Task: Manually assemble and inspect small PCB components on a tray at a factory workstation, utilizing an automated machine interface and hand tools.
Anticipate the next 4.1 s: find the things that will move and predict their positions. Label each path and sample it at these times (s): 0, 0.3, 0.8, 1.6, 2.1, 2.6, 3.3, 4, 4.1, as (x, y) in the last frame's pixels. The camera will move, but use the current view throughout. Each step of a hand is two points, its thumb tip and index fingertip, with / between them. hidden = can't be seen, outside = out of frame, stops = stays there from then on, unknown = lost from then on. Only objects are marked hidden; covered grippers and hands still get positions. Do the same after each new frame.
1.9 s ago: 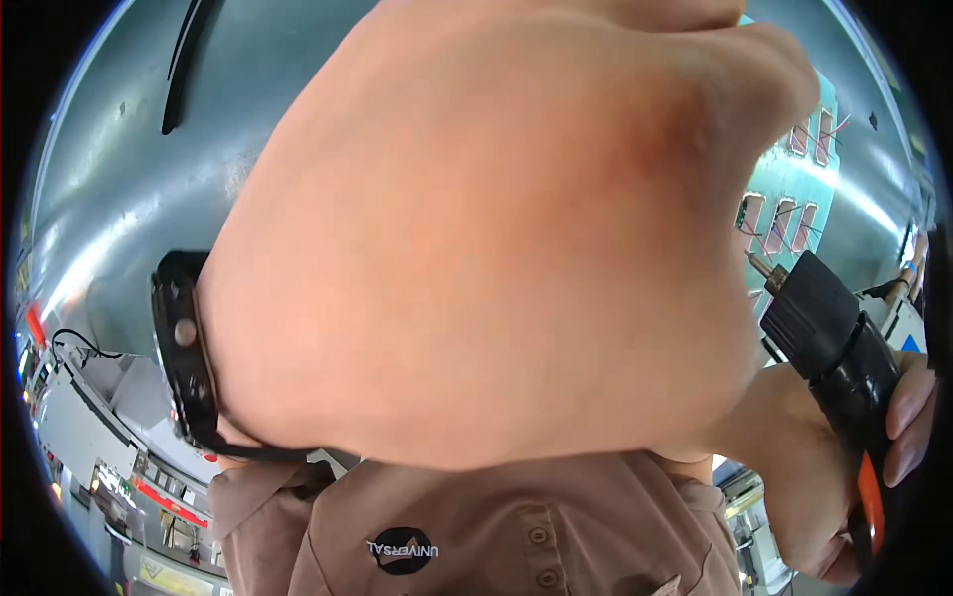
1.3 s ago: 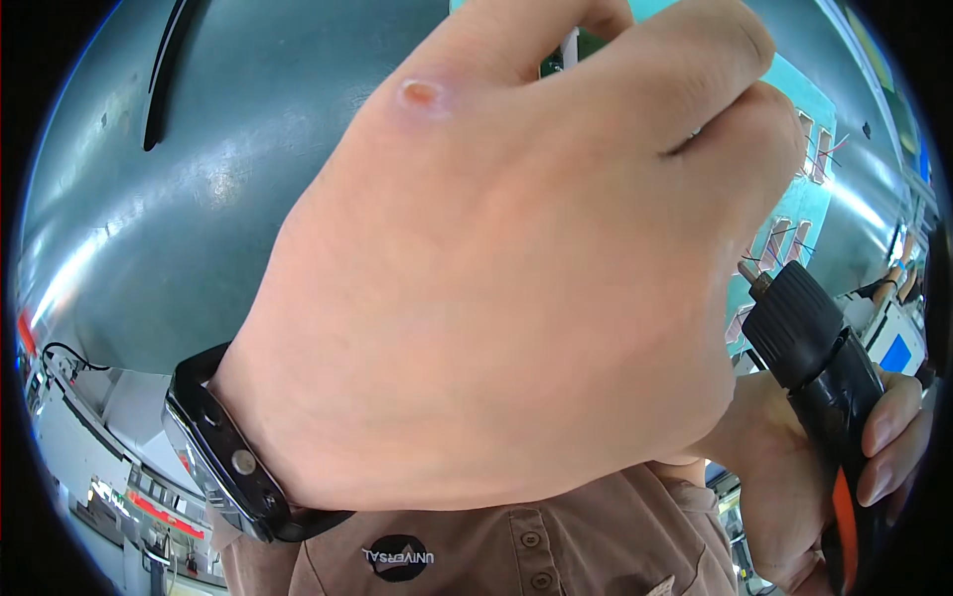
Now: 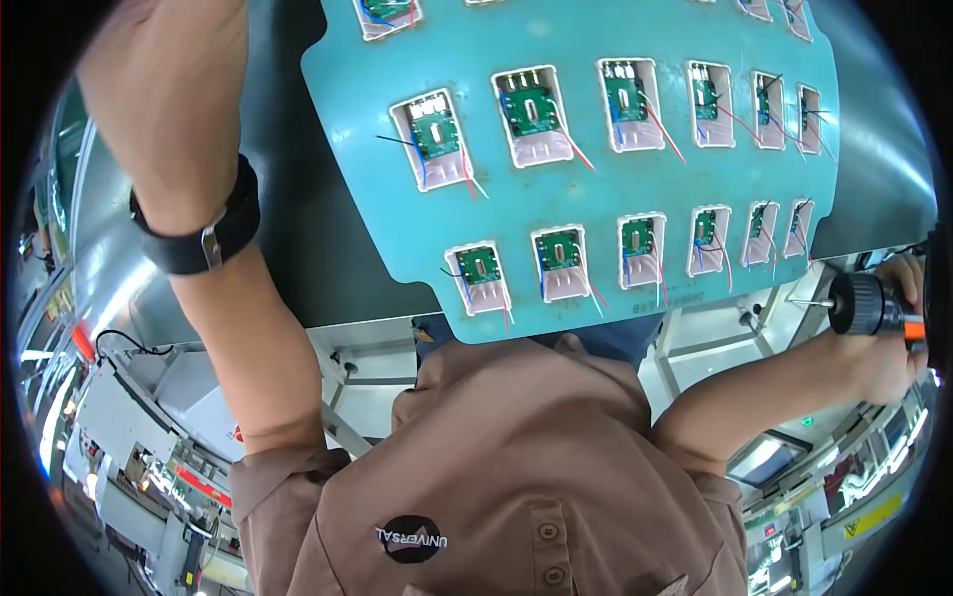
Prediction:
black and orange electric screwdriver: (890, 310) (879, 256) (876, 253) (877, 254) (877, 248) (870, 199) (880, 136) stops
teal PCB fixture tray: (596, 116) (599, 112) (614, 121) (610, 117) (588, 117) (566, 109) (568, 130) (588, 129) (588, 128)

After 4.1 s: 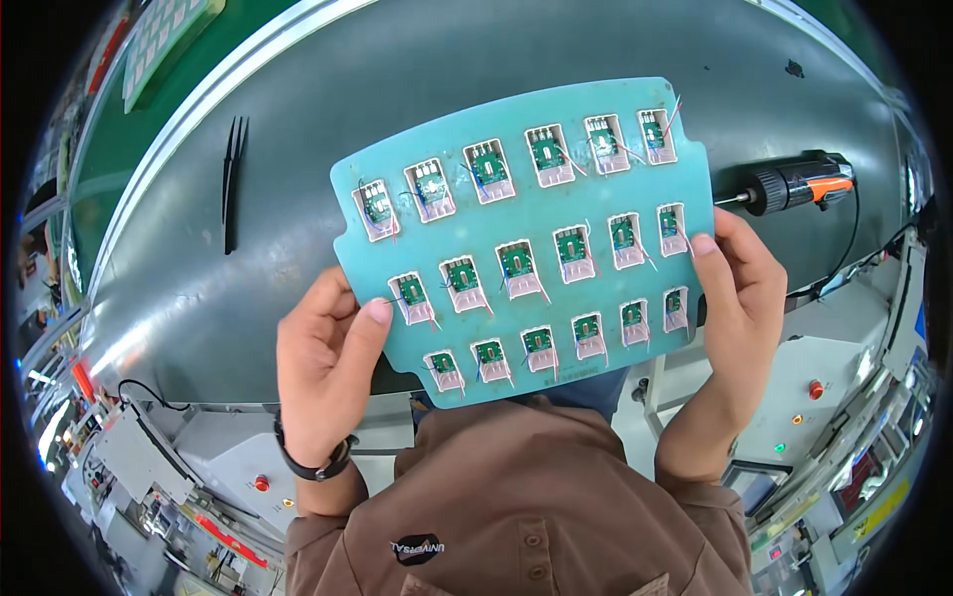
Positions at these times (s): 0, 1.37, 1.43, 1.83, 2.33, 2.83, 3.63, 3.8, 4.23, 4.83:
teal PCB fixture tray: (536, 250) (466, 97) (436, 78) (214, 82) (136, 171) (77, 209) (96, 185) stops
teal PCB fixture tray: hidden outside outside outside outside outside outside outside hidden (872, 427)
left hand: (380, 303)/(386, 273) (214, 237)/(246, 199) (182, 220)/(214, 187) (102, 174)/(113, 167) (91, 218)/(97, 213) (84, 219)/(84, 219) outside outside unknown
right hand: (709, 235)/(697, 211) (665, 115)/(630, 108) (620, 78)/(584, 80) (164, 67)/(193, 66) (98, 163)/(116, 147) (88, 189)/(97, 146) outside outside unknown

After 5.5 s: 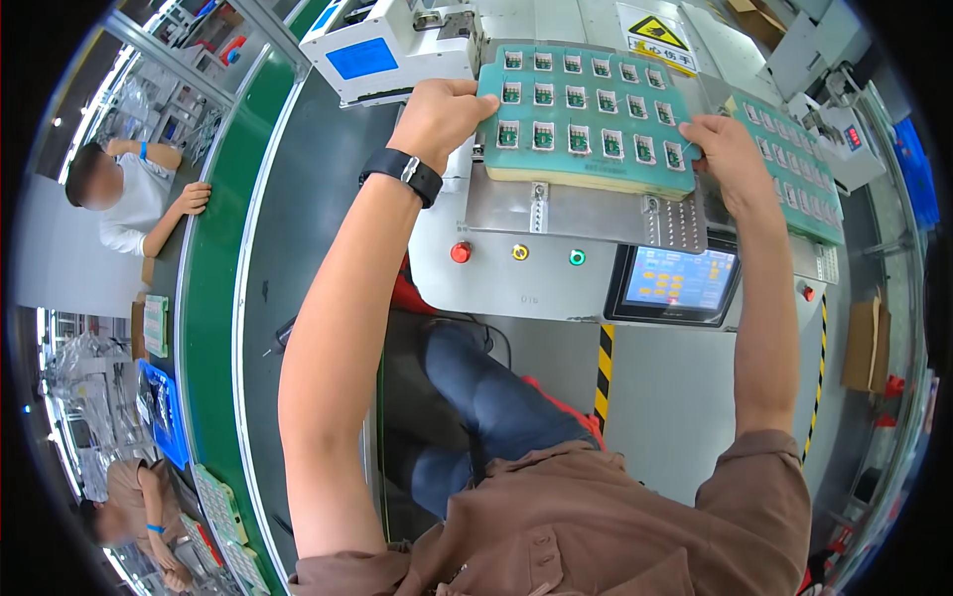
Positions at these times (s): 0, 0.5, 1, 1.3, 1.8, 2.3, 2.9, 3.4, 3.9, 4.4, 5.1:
teal PCB fixture tray: (587, 118) (568, 113) stops
green PCB fixture tray: (219, 504) (219, 504) (219, 504) (219, 504) (219, 504) (231, 511) (219, 501) (292, 423) stops
teal PCB fixture tray: (789, 167) (789, 167) (789, 167) (789, 167) (789, 167) (789, 167) (789, 167) (789, 167) (789, 167) (789, 167) (784, 109)
left hand: (496, 101)/(487, 95) (412, 134)/(404, 121) (337, 355)/(334, 338) (325, 397)/(325, 384) (238, 522)/(235, 518) (245, 547)/(249, 544) (235, 540)/(229, 538) (282, 473)/(273, 466) (281, 482)/(271, 476) (638, 204)/(646, 174) (731, 87)/(707, 81)
right hand: (682, 125)/(671, 132) (615, 281)/(622, 247) (572, 292)/(586, 251) (512, 333)/(505, 304) (259, 460)/(239, 456) (216, 482)/(220, 478) (208, 469)/(210, 467) (315, 386)/(315, 379) (348, 387)/(340, 362) (844, 203)/(847, 193) (832, 128)/(825, 121)

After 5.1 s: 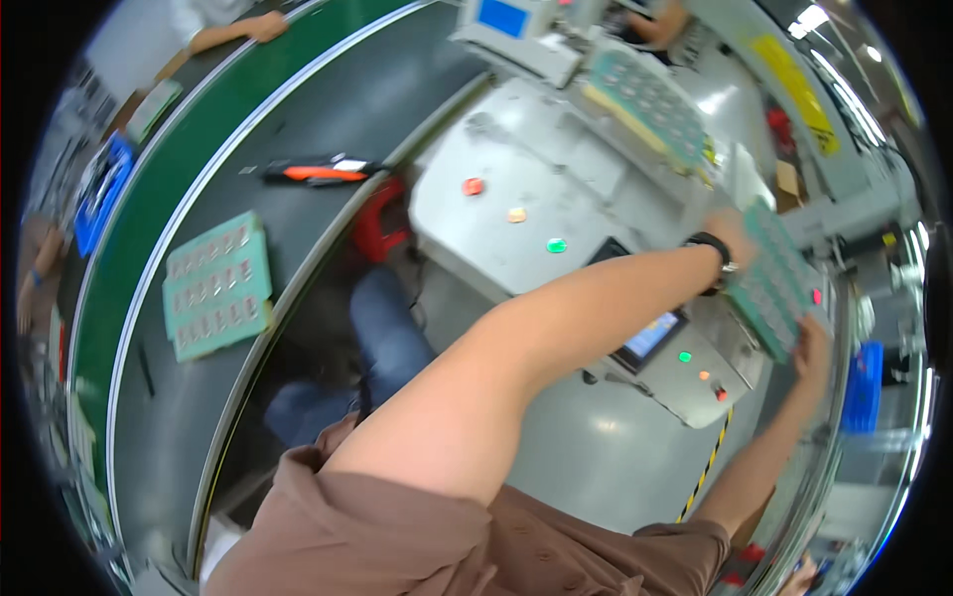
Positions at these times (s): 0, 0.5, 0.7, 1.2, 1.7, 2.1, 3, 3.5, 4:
green PCB fixture tray: (217, 286) (217, 286) (217, 286) (217, 286) (217, 286) (221, 289) (232, 297) (224, 301) (649, 256)
teal PCB fixture tray: (774, 280) (422, 169) (198, 317) (190, 448) (160, 405) stops
left hand: (747, 241)/(731, 226) (274, 271)/(283, 252) (165, 434)/(159, 412) (191, 501)/(183, 489) (162, 491)/(153, 485) (175, 315)/(177, 308) (208, 386)/(213, 378) (195, 378)/(195, 366) (575, 214)/(570, 220)
right hand: (804, 314)/(801, 307) (590, 125)/(583, 108) (263, 224)/(265, 207) (192, 399)/(191, 394) (196, 354)/(178, 329) (274, 245)/(279, 245) (219, 208)/(227, 197) (248, 236)/(254, 235) (721, 283)/(713, 276)

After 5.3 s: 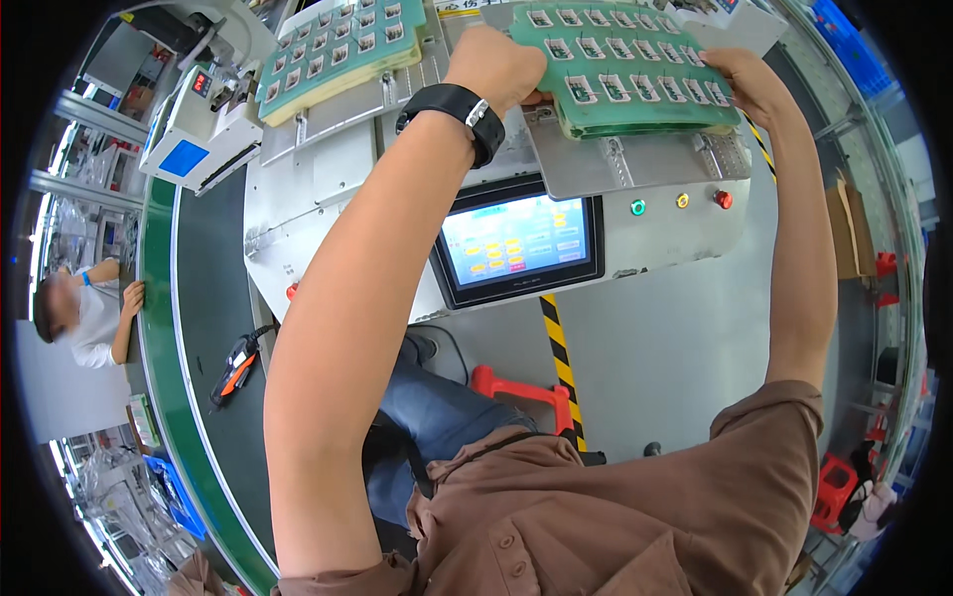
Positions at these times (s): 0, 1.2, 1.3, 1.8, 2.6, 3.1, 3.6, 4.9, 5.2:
teal PCB fixture tray: (316, 586) (316, 586) (316, 586) (316, 586) (316, 586) (354, 575) (339, 572) (310, 544) (311, 550)
left hand: (531, 59)/(531, 67) (375, 420)/(380, 391) (372, 425)/(377, 396) (356, 462)/(356, 438) (327, 579)/(321, 569) outside outside (329, 591)/(317, 581) outside/(318, 587)
right hand: (698, 54)/(693, 62) (643, 253)/(642, 209) (644, 252)/(643, 208) (498, 356)/(477, 341) (307, 503)/(282, 507) (315, 554)/(316, 549) (316, 546)/(319, 540) (278, 497)/(266, 481) (275, 503)/(262, 478)

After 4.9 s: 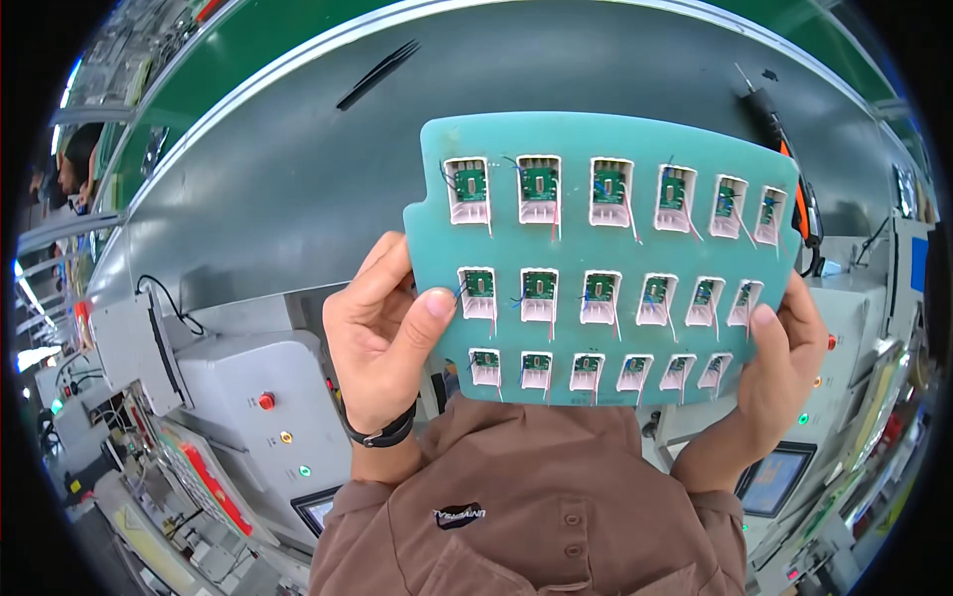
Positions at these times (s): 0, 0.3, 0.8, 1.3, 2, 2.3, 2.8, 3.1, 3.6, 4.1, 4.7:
teal PCB fixture tray: (599, 268) (593, 276) (616, 284) (620, 286) (607, 285) (604, 280) (621, 278) (614, 274) (611, 281) (594, 284) (615, 276)
left hand: (448, 293)/(439, 227) (438, 306)/(426, 236) (462, 332)/(444, 250) (468, 342)/(447, 260) (448, 324)/(432, 248) (430, 321)/(420, 246) (430, 305)/(425, 235) (422, 304)/(417, 233) (416, 302)/(416, 236) (429, 306)/(429, 242) (455, 319)/(451, 238)
right hand: (757, 307)/(759, 260) (767, 319)/(769, 262) (782, 313)/(776, 262) (790, 318)/(785, 265) (782, 335)/(783, 274) (782, 337)/(783, 277) (770, 336)/(780, 281) (774, 330)/(775, 271) (775, 312)/(774, 260) (782, 307)/(773, 263) (794, 302)/(782, 266)

